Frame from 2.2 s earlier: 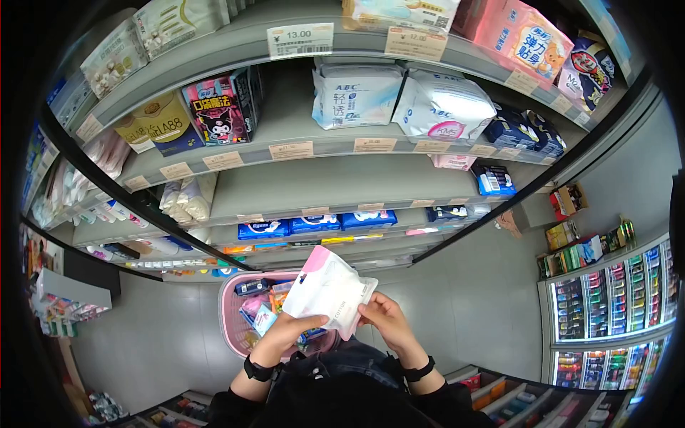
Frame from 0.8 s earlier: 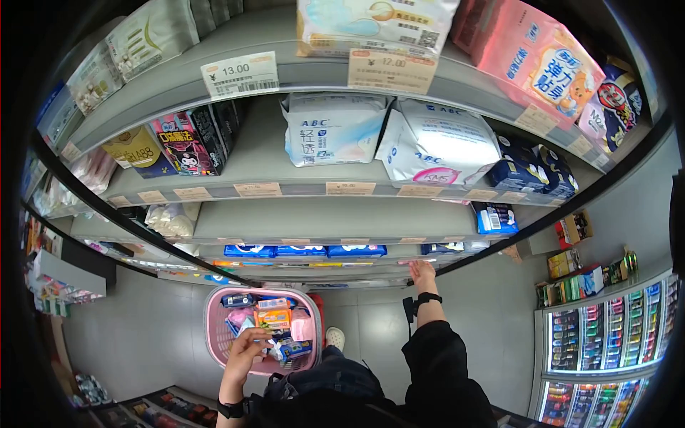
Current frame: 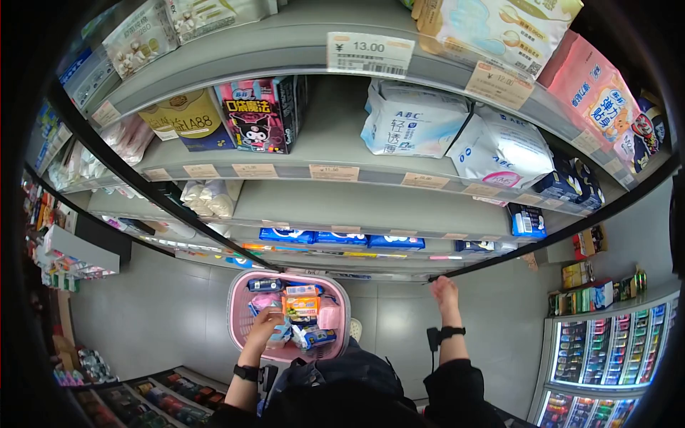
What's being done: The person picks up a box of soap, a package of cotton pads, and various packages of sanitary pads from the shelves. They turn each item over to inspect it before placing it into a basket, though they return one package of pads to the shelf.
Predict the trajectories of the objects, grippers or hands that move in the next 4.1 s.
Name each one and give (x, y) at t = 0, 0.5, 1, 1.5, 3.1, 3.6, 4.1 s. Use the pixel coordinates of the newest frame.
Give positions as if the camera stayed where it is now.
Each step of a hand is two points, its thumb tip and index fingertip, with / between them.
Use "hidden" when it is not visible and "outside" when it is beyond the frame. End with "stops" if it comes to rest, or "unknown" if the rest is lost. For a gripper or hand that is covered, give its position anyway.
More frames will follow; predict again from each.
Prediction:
orange and yellow soap pack: (302, 306) (305, 306) (298, 307) (318, 340) (318, 369) hidden hidden
left hand: (280, 319)/(280, 310) (297, 311)/(291, 301) (301, 316)/(297, 302) (307, 353)/(304, 311) (299, 394)/(296, 355) unknown
right hand: (441, 278)/(440, 276) (403, 334)/(400, 329) (366, 335)/(365, 325) (314, 352)/(323, 323) (328, 394)/(342, 345) unknown

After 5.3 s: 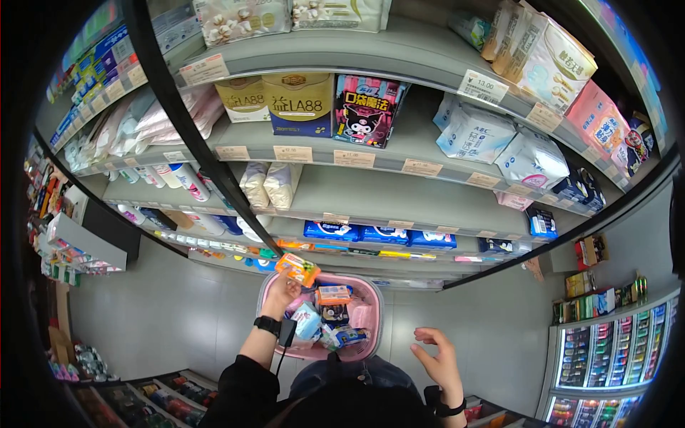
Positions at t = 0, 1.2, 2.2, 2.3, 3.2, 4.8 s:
orange and yellow soap pack: (298, 270) (287, 245) stops
left hand: (290, 265)/(294, 270) (291, 241)/(288, 239) (291, 244)/(288, 244) (291, 243)/(288, 244) (282, 241)/(277, 240) (298, 245)/(299, 250)
right hand: (413, 348)/(419, 332) (403, 355)/(409, 342) (406, 357)/(411, 345) unknown

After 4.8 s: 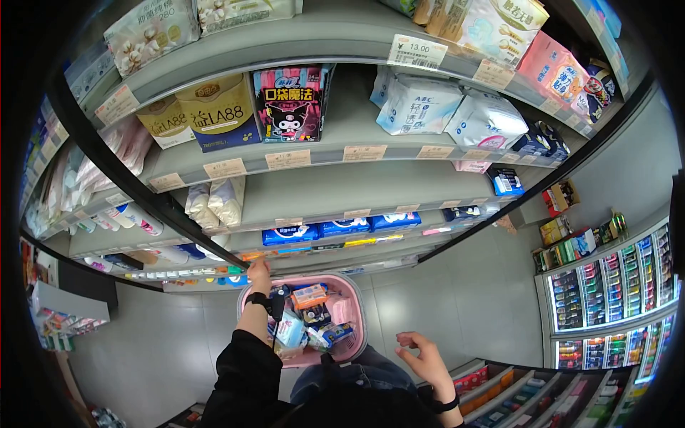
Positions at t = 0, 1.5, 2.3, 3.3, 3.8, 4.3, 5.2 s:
left hand: (262, 255)/(264, 259) (262, 251)/(262, 253) (269, 259)/(251, 253) (276, 257)/(268, 252) (275, 255)/(269, 251) (280, 276)/(270, 258) (319, 318)/(305, 314)

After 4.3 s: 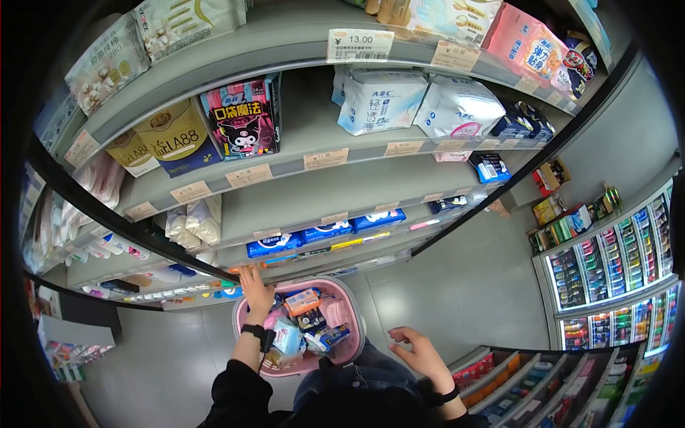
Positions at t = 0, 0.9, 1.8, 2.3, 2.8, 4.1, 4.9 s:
navy and gold sanitary pad pack: (310, 320) (313, 321) (326, 327) (363, 334) (364, 335) stops
left hand: (269, 287)/(257, 269) (314, 323)/(300, 321) (309, 334)/(310, 314) (343, 348)/(328, 304) (351, 364)/(330, 306) stops
right hand: (392, 346)/(393, 333) (398, 347)/(399, 334) (389, 343)/(389, 318) (387, 346)/(401, 291) stops

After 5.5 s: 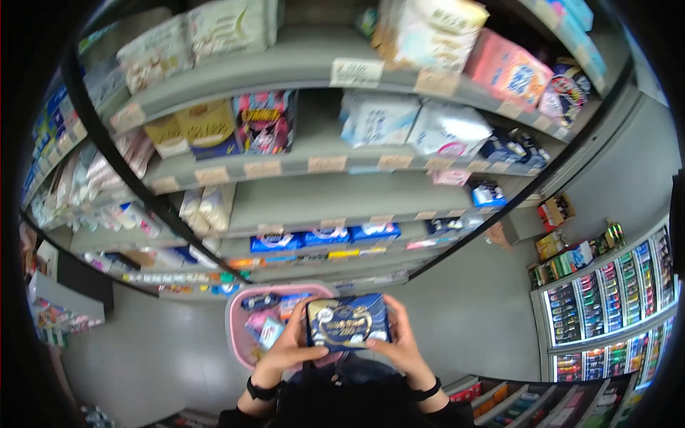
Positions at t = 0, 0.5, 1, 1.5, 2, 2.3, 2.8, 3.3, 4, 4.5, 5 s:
navy and gold sanitary pad pack: (347, 322) (348, 323) (346, 314) (389, 294) (528, 184) (532, 151) (523, 144) (513, 142) stops
light blue sanitary pad pack: (270, 333) (270, 333) (270, 333) (270, 333) (270, 333) (270, 333) (270, 333) (270, 333) (278, 335) (311, 323) (302, 345)
left hand: (329, 353)/(318, 298) (330, 354)/(317, 298) (335, 349)/(315, 299) (326, 350)/(322, 319) (311, 344)/(308, 321) (312, 342)/(309, 321) (307, 345)/(304, 325) (270, 330)/(266, 317) (283, 344)/(262, 323) (309, 344)/(304, 304) (314, 364)/(286, 316)

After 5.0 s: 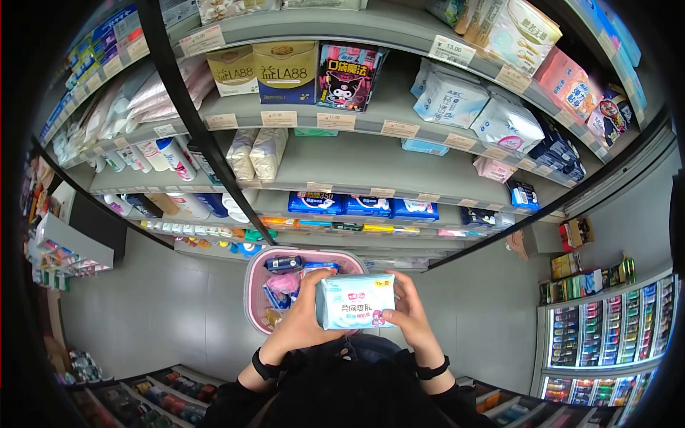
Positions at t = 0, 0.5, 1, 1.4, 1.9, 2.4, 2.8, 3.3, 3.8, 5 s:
light blue sanitary pad pack: (356, 302) (348, 302) (355, 299) (374, 298) (429, 269) (508, 187) (507, 184) (460, 174) (437, 170) (418, 156)
left hand: (349, 328)/(332, 274) (345, 329)/(326, 279) (347, 330)/(328, 279) (354, 334)/(337, 274) (369, 326)/(352, 266) (353, 320)/(348, 295) (348, 314)/(342, 292) (340, 313)/(334, 293) (315, 321)/(309, 302) (304, 326)/(298, 308)
right hand: (380, 314)/(388, 272) (378, 315)/(384, 271) (382, 310)/(385, 272) (384, 313)/(387, 273) (423, 293)/(435, 262) (508, 199)/(520, 183) (506, 195)/(518, 182) (467, 192)/(479, 179) (448, 185)/(461, 157) (425, 173)/(441, 144)

